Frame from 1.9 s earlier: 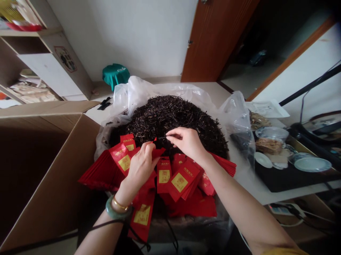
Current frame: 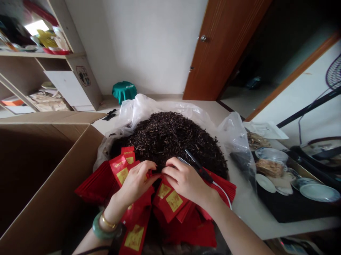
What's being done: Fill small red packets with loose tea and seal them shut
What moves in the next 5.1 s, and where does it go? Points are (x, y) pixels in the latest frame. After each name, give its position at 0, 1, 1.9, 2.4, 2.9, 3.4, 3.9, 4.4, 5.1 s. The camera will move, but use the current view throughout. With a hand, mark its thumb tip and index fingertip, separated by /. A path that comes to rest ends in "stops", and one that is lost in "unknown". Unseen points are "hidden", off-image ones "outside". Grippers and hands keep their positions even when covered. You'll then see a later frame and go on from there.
red tea packet with gold label: (155, 174) (165, 168) (167, 168) (168, 169) (172, 175) (167, 181) (169, 184) (165, 189) (163, 185)
black handheld heat sealer: (198, 166) (198, 166) (198, 166) (198, 166) (198, 166) (198, 166) (198, 166) (198, 166) (190, 160)
left hand: (157, 173)/(156, 169) (162, 177)/(162, 169) (167, 177)/(156, 168) (171, 181)/(162, 161) (175, 195)/(172, 176) (176, 193)/(173, 185) (180, 198)/(176, 195) (165, 173)/(163, 177) (173, 177)/(174, 175)
right hand: (165, 173)/(161, 175) (166, 170)/(161, 164) (169, 165)/(167, 172) (174, 159)/(171, 164) (172, 161)/(175, 171) (170, 177)/(173, 178) (169, 176)/(170, 170) (166, 175)/(169, 176) (189, 169)/(192, 154)

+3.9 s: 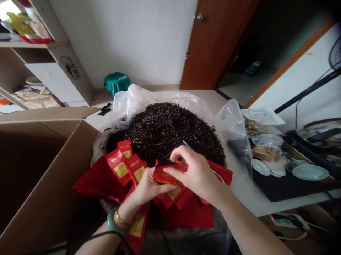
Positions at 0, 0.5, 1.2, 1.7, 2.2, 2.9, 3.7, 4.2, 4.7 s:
red tea packet with gold label: (166, 175) (162, 180) (160, 176) (158, 177) (162, 179) (163, 179) (163, 179) (163, 180) (162, 187)
black handheld heat sealer: (189, 146) (189, 146) (187, 150) (192, 144) (169, 170) (170, 168) stops
left hand: (178, 187)/(173, 185) (162, 165)/(160, 168) (169, 168)/(171, 166) (169, 169)/(170, 167) (178, 187)/(176, 175) (178, 185)/(175, 173) (177, 184)/(175, 175) (177, 183)/(174, 177) (173, 174)/(169, 169)
right hand: (165, 167)/(166, 161) (163, 166)/(165, 167) (187, 159)/(189, 144) (190, 154)/(189, 139) (170, 179)/(163, 166) (170, 176)/(165, 166) (169, 173)/(165, 167) stops

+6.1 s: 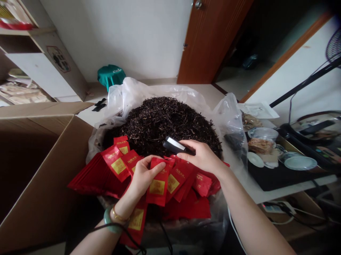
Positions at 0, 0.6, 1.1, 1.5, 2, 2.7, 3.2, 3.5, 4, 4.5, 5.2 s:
red tea packet with gold label: (158, 183) (165, 182) (142, 169) (128, 162) (120, 169) (119, 184) stops
black handheld heat sealer: (179, 147) (180, 148) (189, 148) stops
red tea packet with gold label: (175, 181) (175, 181) (175, 181) (172, 183) (178, 152) (173, 152) (170, 169) (159, 156) (170, 167) (166, 167) (166, 167)
left hand: (166, 163)/(164, 163) (160, 156)/(162, 169) (139, 146)/(139, 149) (120, 142)/(113, 131) (120, 143)/(120, 135) (128, 144)/(126, 134) (167, 165)/(167, 168) (159, 157)/(158, 158) (163, 166)/(168, 165) (163, 160)/(166, 159) (163, 163)/(166, 160)
right hand: (177, 154)/(176, 143) (175, 148)/(173, 144) (173, 161)/(171, 156) (181, 176)/(178, 173) (184, 155)/(180, 146) (179, 157)/(172, 144) (172, 157)/(160, 142) (165, 162)/(165, 142) (175, 155)/(169, 147) (173, 153)/(168, 140) (171, 150)/(173, 150)

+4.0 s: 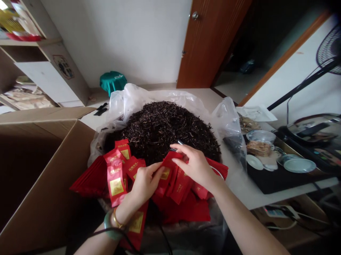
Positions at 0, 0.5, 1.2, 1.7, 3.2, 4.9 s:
red tea packet with gold label: (168, 169) (164, 169) (165, 169) (162, 171) (159, 166) (164, 163)
left hand: (162, 168)/(167, 167) (162, 163)/(165, 162) (162, 166)/(165, 163) (159, 163)/(162, 162) (140, 158)/(138, 148) (160, 167)/(164, 155)
right hand: (173, 158)/(167, 150) (171, 155)/(166, 143) (170, 153)/(171, 152) (172, 161)/(173, 166) (164, 168)/(164, 179) (160, 168)/(165, 177)

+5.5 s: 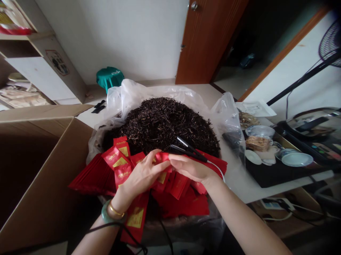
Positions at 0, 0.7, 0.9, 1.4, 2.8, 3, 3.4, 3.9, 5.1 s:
red tea packet with gold label: (163, 159) (159, 156) (157, 154) (154, 152) stops
pinch of dark tea leaves: hidden hidden hidden hidden (163, 128) (156, 140) (156, 143) (155, 146) hidden
left hand: (157, 167)/(170, 160) (151, 163)/(158, 158) (151, 162)/(156, 156) (149, 161)/(153, 155) (151, 159)/(152, 154) (152, 159)/(152, 152) stops
right hand: (166, 161)/(156, 165) (168, 140)/(163, 137) (157, 153)/(149, 140) (149, 155)/(148, 149) (157, 136)/(156, 129) (156, 145)/(153, 138) (159, 148)/(149, 138) (157, 145)/(153, 148) (153, 156)/(150, 151)

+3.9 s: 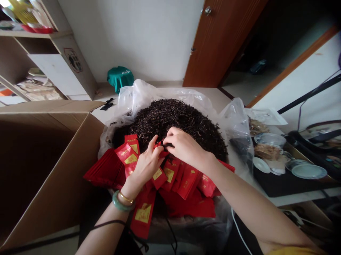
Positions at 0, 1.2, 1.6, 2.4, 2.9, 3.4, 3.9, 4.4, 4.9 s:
red tea packet with gold label: (162, 151) (162, 150) (161, 151) (161, 152) (160, 152) (163, 159) (163, 150) (166, 151) (166, 157)
pinch of dark tea leaves: hidden hidden (171, 131) (166, 148) hidden hidden hidden hidden hidden
left hand: (161, 156)/(161, 150) (159, 157)/(160, 149) (160, 156)/(160, 149) (161, 155)/(161, 148) (163, 154)/(158, 146) (163, 155)/(160, 154) (164, 156)/(160, 143) (169, 160)/(164, 152) (167, 162)/(167, 153)
right hand: (167, 145)/(163, 147) (161, 155)/(158, 150) (167, 137)/(166, 133) (171, 149)/(167, 154) (174, 138)/(166, 133) (169, 156)/(168, 157) (178, 151)/(173, 152) (175, 149)/(172, 144) (172, 152)/(169, 156)

